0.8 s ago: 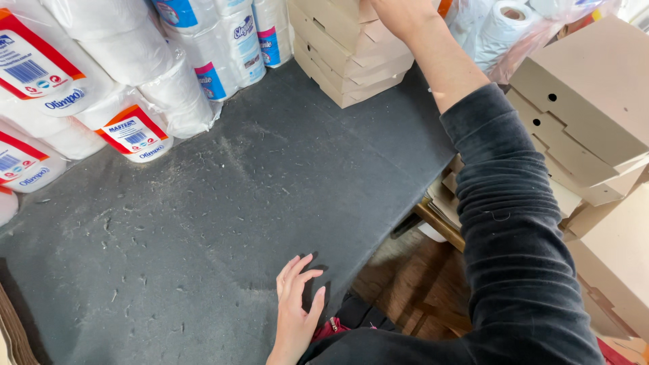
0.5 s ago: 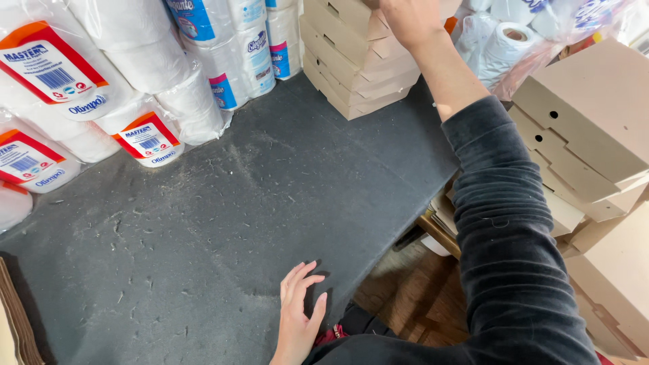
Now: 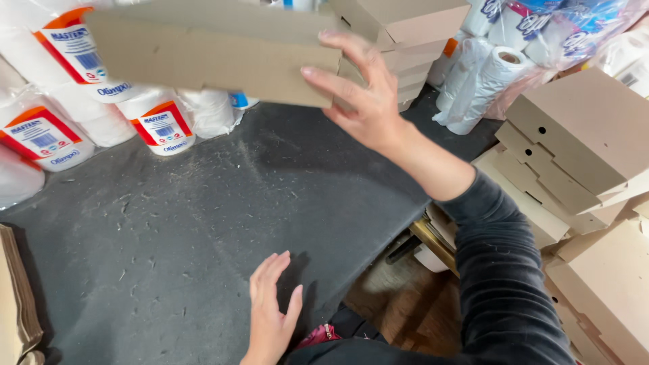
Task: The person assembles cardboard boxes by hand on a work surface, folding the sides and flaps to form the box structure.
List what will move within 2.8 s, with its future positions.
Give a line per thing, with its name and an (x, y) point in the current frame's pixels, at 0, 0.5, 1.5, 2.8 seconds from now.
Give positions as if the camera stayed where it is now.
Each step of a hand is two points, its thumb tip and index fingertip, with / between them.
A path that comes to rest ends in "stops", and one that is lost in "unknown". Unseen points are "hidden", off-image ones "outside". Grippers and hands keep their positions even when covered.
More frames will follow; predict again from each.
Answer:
brown cardboard pizza box: (218, 53) (118, 246) (142, 236) (127, 232)
left hand: (298, 288)/(289, 259) (202, 275)/(176, 263) (191, 253)/(153, 231) (73, 320)/(29, 280)
right hand: (332, 77)/(309, 70) (223, 211)/(199, 182) (232, 233)/(207, 181) (230, 217)/(208, 206)

